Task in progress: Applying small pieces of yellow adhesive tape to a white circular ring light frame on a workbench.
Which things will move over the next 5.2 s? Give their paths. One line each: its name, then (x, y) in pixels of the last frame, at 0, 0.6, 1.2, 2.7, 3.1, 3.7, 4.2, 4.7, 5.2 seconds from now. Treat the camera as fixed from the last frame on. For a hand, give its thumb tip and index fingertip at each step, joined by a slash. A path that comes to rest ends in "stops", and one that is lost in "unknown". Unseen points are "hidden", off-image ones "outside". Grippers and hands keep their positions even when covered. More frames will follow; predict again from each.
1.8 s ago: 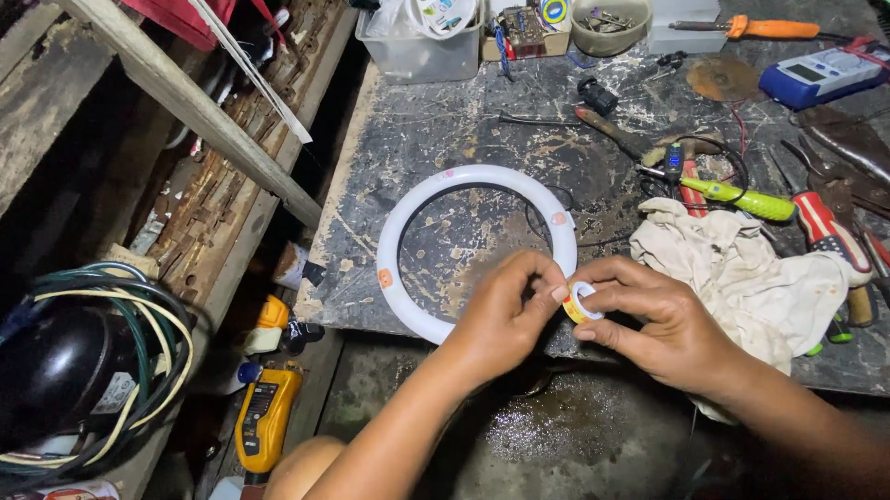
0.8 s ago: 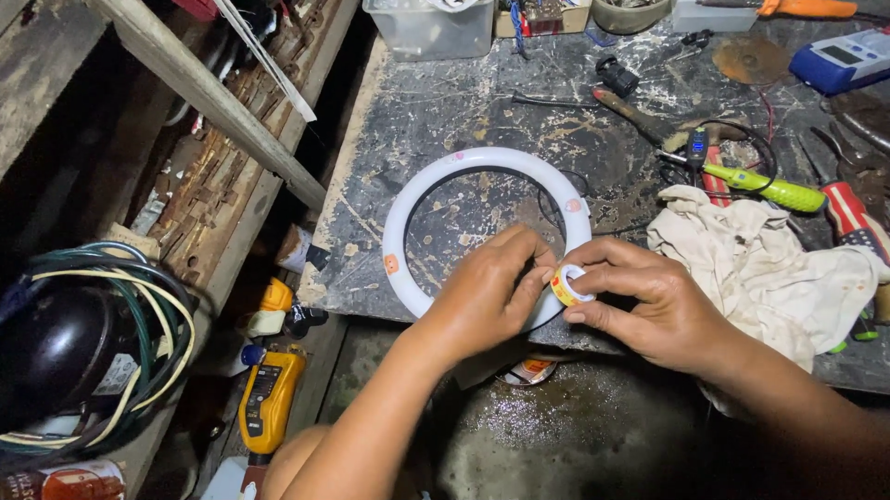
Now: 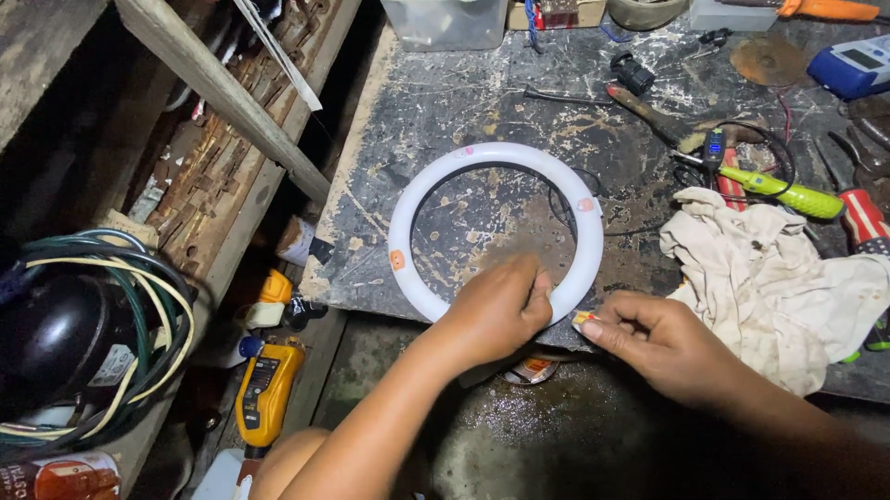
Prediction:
white circular ring light: (495, 239) (495, 239) (501, 241) (498, 240) (516, 236) (478, 237) (491, 242) (498, 245) (500, 254)
small yellow tape roll: (587, 321) (583, 327) (585, 328) (582, 330) (600, 317) (636, 292) (640, 279) (640, 276) (629, 262)
left hand: (544, 290)/(534, 297) (544, 285)/(542, 291) (551, 334)/(552, 301) (551, 326)/(545, 304) (563, 330)/(567, 285) (594, 306)/(578, 267) (608, 289)/(588, 222) (604, 286)/(583, 219) (580, 271)/(602, 251)
right hand: (586, 330)/(608, 348) (575, 344)/(591, 357) (577, 344)/(593, 355) (591, 341)/(589, 364) (585, 322)/(595, 356) (614, 291)/(630, 309) (617, 279)/(629, 299) (616, 279)/(613, 278) (599, 266)/(616, 274)

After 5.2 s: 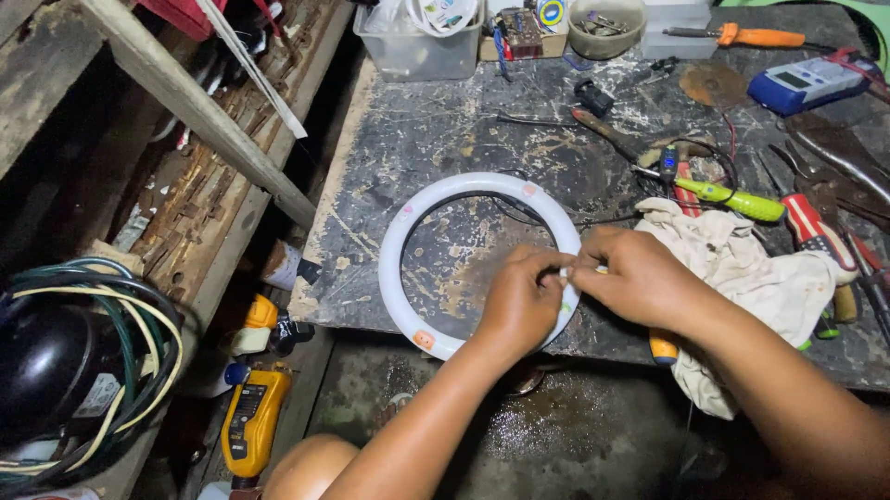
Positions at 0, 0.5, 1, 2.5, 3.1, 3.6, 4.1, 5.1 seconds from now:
white circular ring light: (480, 268) (482, 271) (483, 269) (486, 271) (478, 265) (489, 263) (494, 278) (501, 269)
small yellow tape roll: (598, 269) (597, 264) hidden hidden hidden hidden (538, 313) (536, 312)
left hand: (555, 280)/(574, 261) (551, 272)/(563, 269) (559, 280)/(564, 275) (560, 274)/(552, 256) (568, 311)/(545, 286) (560, 329)/(574, 303) (535, 322)/(530, 268) (539, 304)/(540, 303)
right hand: (571, 275)/(588, 281) (574, 263)/(591, 279) (595, 259)/(595, 277) (583, 269)/(595, 288) (581, 279)/(588, 300) (586, 305)/(585, 336) (570, 331)/(540, 310) (578, 310)/(575, 288)

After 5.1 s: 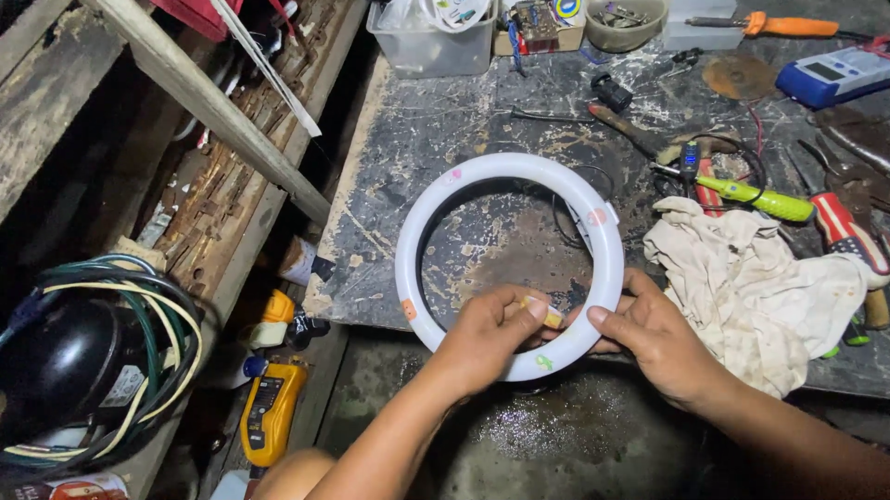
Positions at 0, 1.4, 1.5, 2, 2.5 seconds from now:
white circular ring light: (509, 268) (491, 256) (490, 255) (493, 251) (512, 248)
small yellow tape roll: (544, 312) (582, 320) (581, 319) (586, 321) (592, 324)
left hand: (546, 305)/(548, 304) (560, 331)/(564, 299) (559, 331)/(563, 302) (570, 314)/(542, 320) (576, 328)/(542, 324)
right hand: (587, 311)/(585, 288) (591, 326)/(594, 341) (588, 327)/(587, 337) (578, 321)/(582, 346) (579, 328)/(552, 302)

